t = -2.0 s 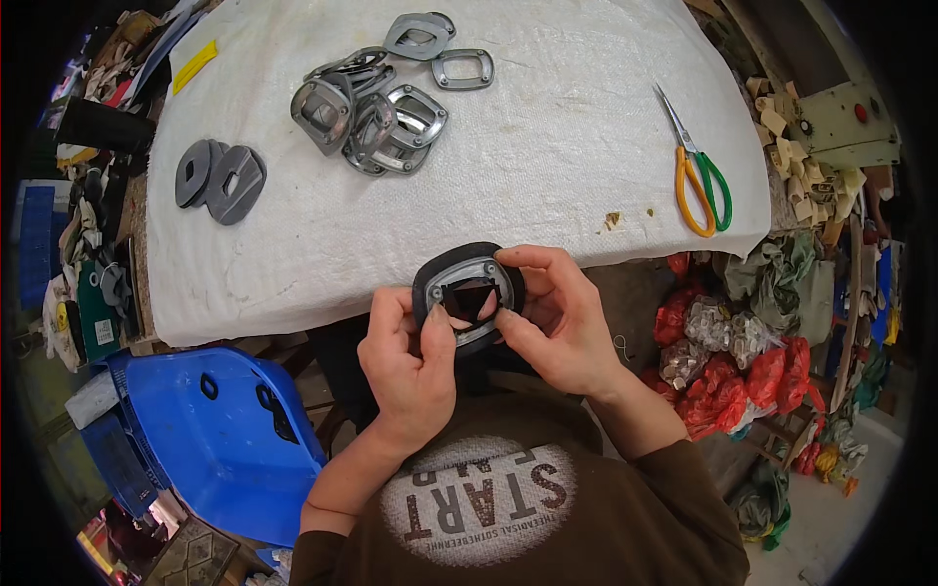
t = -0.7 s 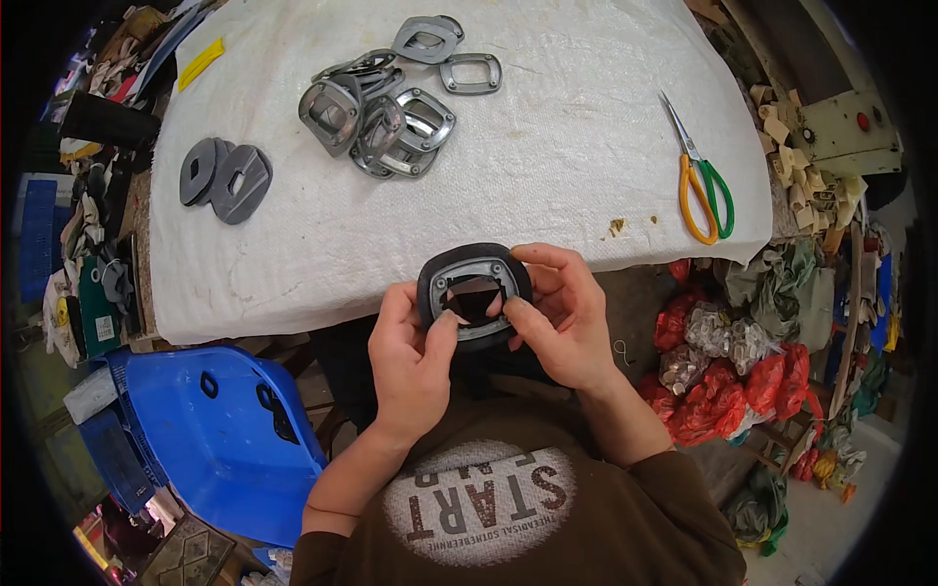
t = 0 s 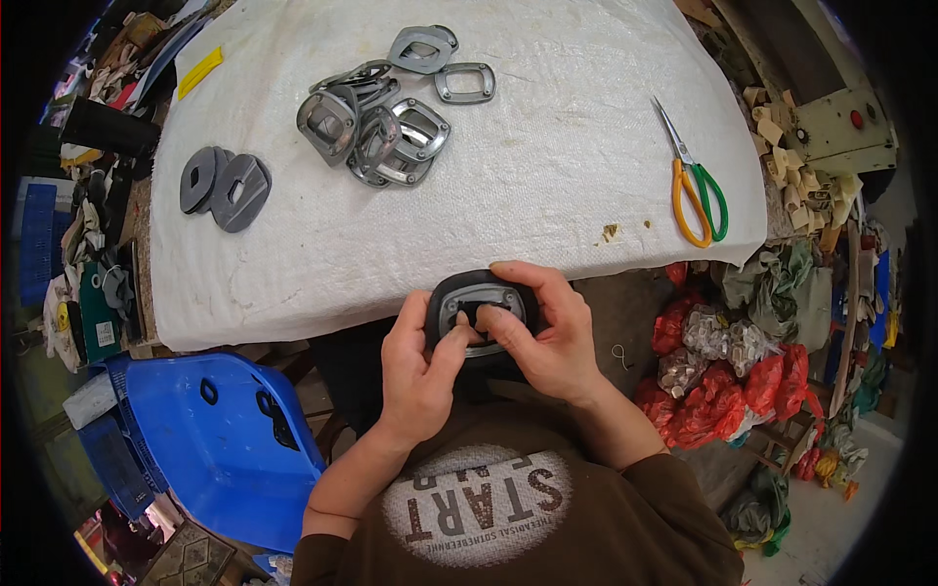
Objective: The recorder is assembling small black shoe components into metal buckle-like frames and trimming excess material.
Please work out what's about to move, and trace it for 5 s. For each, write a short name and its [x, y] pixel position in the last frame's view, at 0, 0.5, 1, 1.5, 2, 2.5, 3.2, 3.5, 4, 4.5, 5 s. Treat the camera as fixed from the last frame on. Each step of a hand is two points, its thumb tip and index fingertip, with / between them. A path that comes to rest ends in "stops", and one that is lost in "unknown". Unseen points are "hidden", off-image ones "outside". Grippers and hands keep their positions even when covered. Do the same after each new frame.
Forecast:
metal buckle frame with black fabric cover: [479, 314] [490, 325] [486, 319] [492, 320] [485, 318] [497, 306] [486, 305] [487, 312] [486, 306] [474, 325] [485, 313]
left hand: [459, 317]/[462, 310] [474, 325]/[477, 324] [467, 319]/[473, 318] [473, 326]/[472, 323] [464, 318]/[468, 321] [451, 323]/[475, 308] [455, 320]/[468, 324] [452, 321]/[468, 331] [455, 317]/[462, 318] [436, 308]/[457, 318] [439, 314]/[468, 308]
right hand: [489, 315]/[496, 269] [490, 309]/[501, 280] [495, 316]/[500, 270] [499, 320]/[503, 274] [504, 315]/[514, 273] [518, 293]/[531, 255] [486, 343]/[506, 267] [487, 346]/[498, 269] [491, 345]/[507, 261] [537, 306]/[530, 230] [505, 307]/[510, 304]

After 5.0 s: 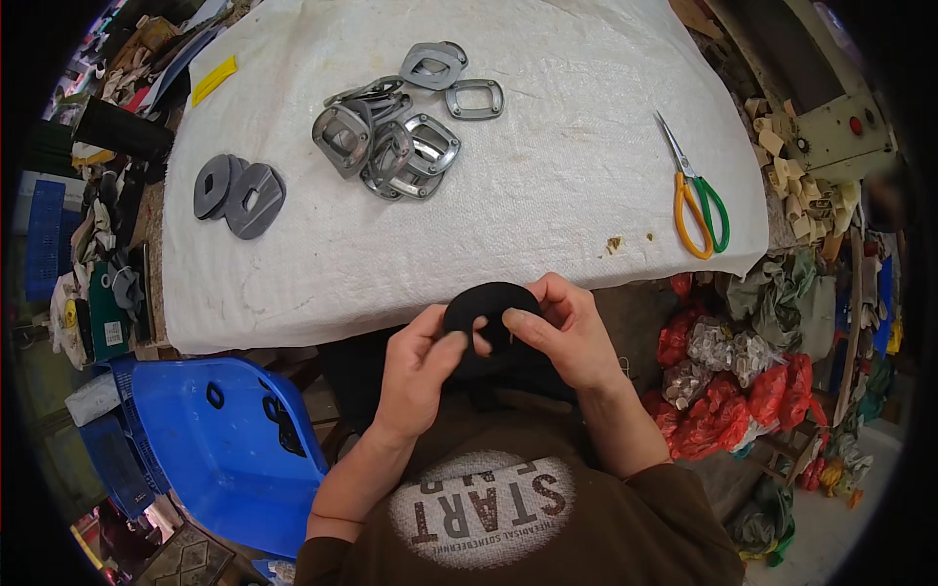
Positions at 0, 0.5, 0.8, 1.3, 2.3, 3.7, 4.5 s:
metal buckle frame with black fabric cover: [491, 322] [471, 316] [470, 318] [472, 320] [471, 323] [469, 313] [464, 320]
left hand: [447, 323]/[475, 318] [450, 322]/[456, 321] [450, 327]/[453, 326] [455, 334]/[454, 336] [449, 330]/[460, 322] [448, 318]/[453, 320] [445, 318]/[452, 316]
right hand: [511, 317]/[515, 314] [514, 319]/[518, 324] [507, 320]/[510, 313] [497, 318]/[507, 282] [537, 299]/[504, 308] [524, 306]/[519, 304] [518, 311]/[517, 310]

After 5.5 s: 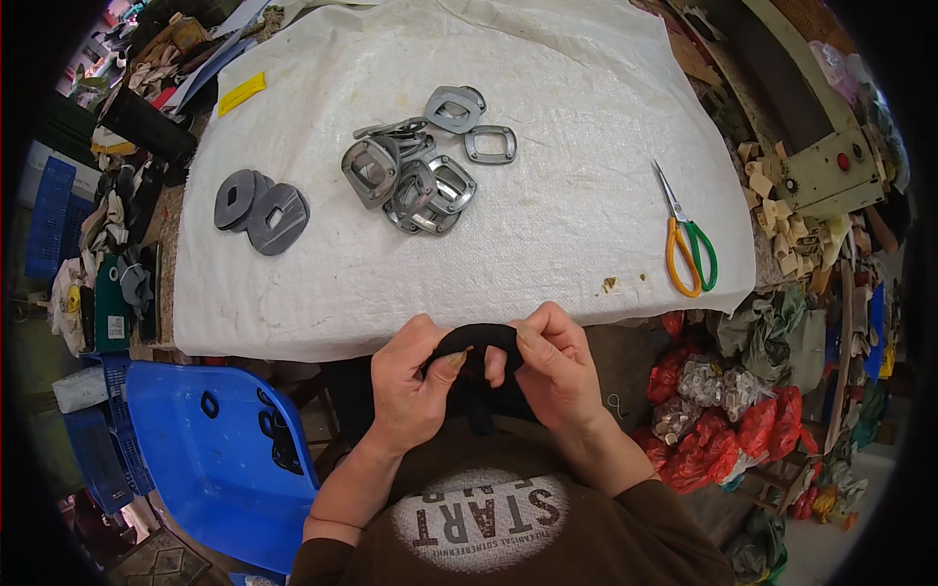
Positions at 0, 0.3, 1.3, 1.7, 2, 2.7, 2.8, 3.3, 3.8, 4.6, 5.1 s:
left hand: [468, 355]/[464, 343] [468, 358]/[463, 344] [475, 357]/[469, 340] [475, 362]/[472, 342] [468, 364]/[470, 350] [468, 356]/[464, 342] [467, 353]/[463, 339] [451, 331]/[447, 317] [450, 336]/[455, 333] [464, 358]/[475, 355] [461, 358]/[462, 357]
right hand: [526, 335]/[519, 344] [532, 350]/[522, 359] [522, 348]/[510, 357] [523, 328]/[494, 338] [512, 350]/[503, 357] [524, 353]/[517, 327] [503, 363]/[507, 345] [512, 334]/[497, 328] [518, 331]/[518, 334] [521, 352]/[502, 346] [525, 347]/[515, 355]

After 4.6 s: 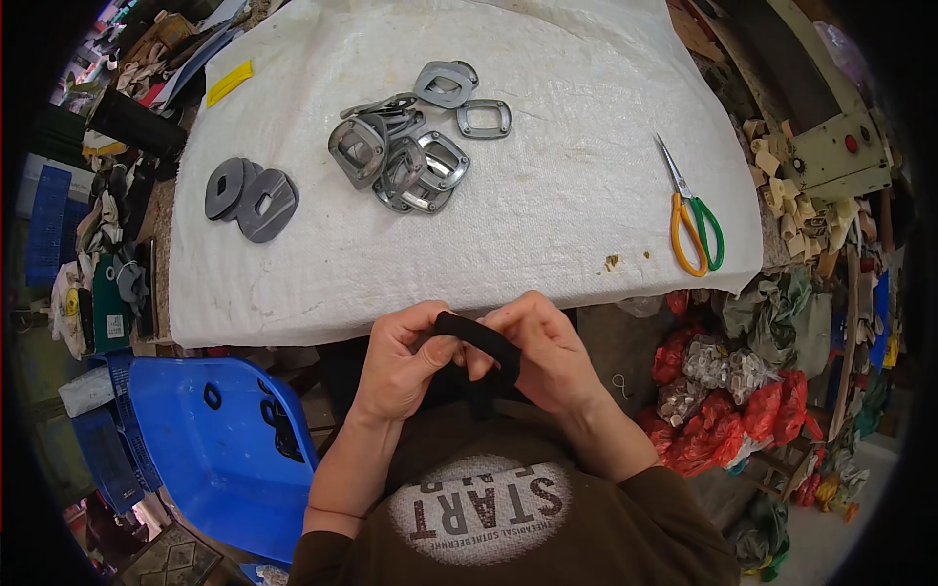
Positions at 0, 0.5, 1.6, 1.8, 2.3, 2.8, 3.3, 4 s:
metal buckle frame with black fabric cover: [476, 343] [469, 339] [480, 369] [472, 356] [478, 362] [474, 328] [464, 313] [476, 328]
left hand: [456, 342]/[468, 338] [453, 341]/[455, 341] [486, 365]/[480, 351] [479, 362]/[470, 350] [486, 367]/[483, 353] [475, 338]/[470, 332] [453, 314]/[450, 312] [456, 330]/[455, 333]
right hand: [516, 334]/[496, 328] [520, 328]/[511, 337] [507, 340]/[504, 347] [513, 326]/[507, 334] [507, 342]/[507, 345] [498, 335]/[496, 329] [518, 323]/[516, 282] [526, 323]/[518, 327]

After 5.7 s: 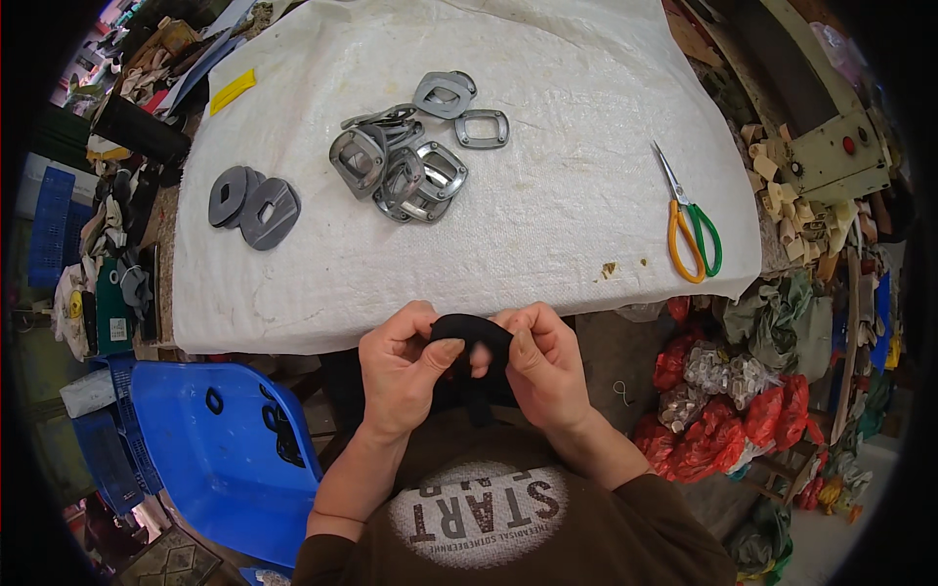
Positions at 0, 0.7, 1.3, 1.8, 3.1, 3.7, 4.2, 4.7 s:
metal buckle frame with black fabric cover: [471, 338] [469, 340] [462, 345] [465, 350] [469, 319] [468, 342] [474, 360] [484, 360]
left hand: [457, 340]/[451, 344] [466, 349]/[461, 342] [472, 352]/[460, 343] [483, 358]/[472, 343] [468, 330]/[458, 317] [468, 349]/[467, 345] [470, 361]/[471, 353] [465, 361]/[463, 346]
right hand: [515, 338]/[503, 341] [519, 328]/[496, 334] [507, 334]/[497, 340] [514, 321]/[506, 331] [505, 327]/[499, 326] [516, 336]/[508, 341] [522, 337]/[515, 353] [508, 366]/[510, 345]

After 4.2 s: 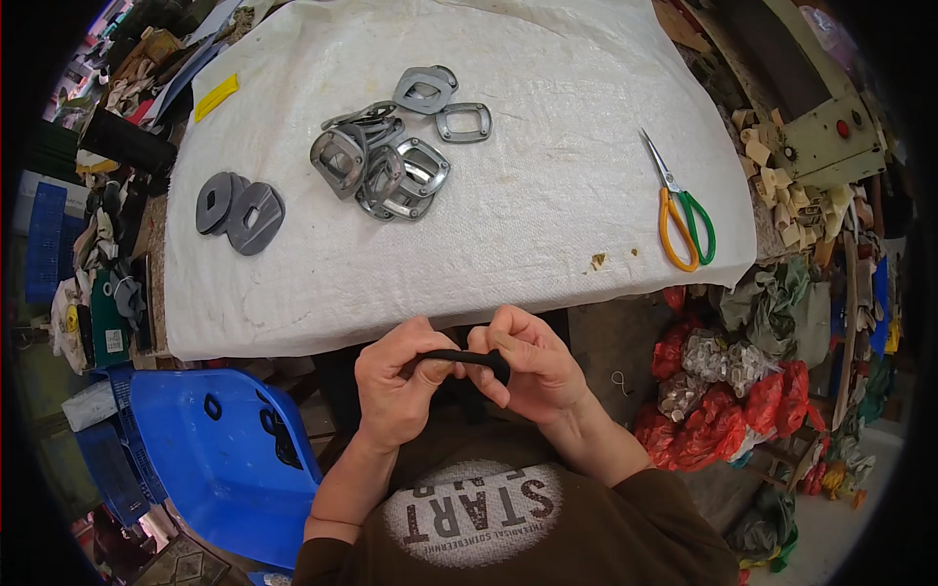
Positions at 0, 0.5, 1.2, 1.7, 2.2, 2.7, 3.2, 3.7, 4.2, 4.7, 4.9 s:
metal buckle frame with black fabric cover: [460, 359] [471, 358] [475, 353] [472, 346] [470, 346] [464, 347] [468, 368] [477, 377] [466, 365] [482, 375] [476, 376]
left hand: [456, 360]/[458, 352] [452, 360]/[448, 344] [447, 362]/[457, 349] [450, 359]/[454, 344] [447, 355]/[450, 340] [463, 352]/[458, 344] [469, 368]/[463, 356] [475, 379]/[467, 365] stops
right hand: [509, 334]/[503, 350] [495, 364]/[497, 342] [499, 356]/[506, 350] [487, 357]/[500, 338] [488, 351]/[500, 342] [504, 342]/[501, 340] [507, 356]/[505, 357] [503, 358]/[487, 359] [497, 358]/[503, 361] [499, 355]/[486, 338] [492, 364]/[491, 353]

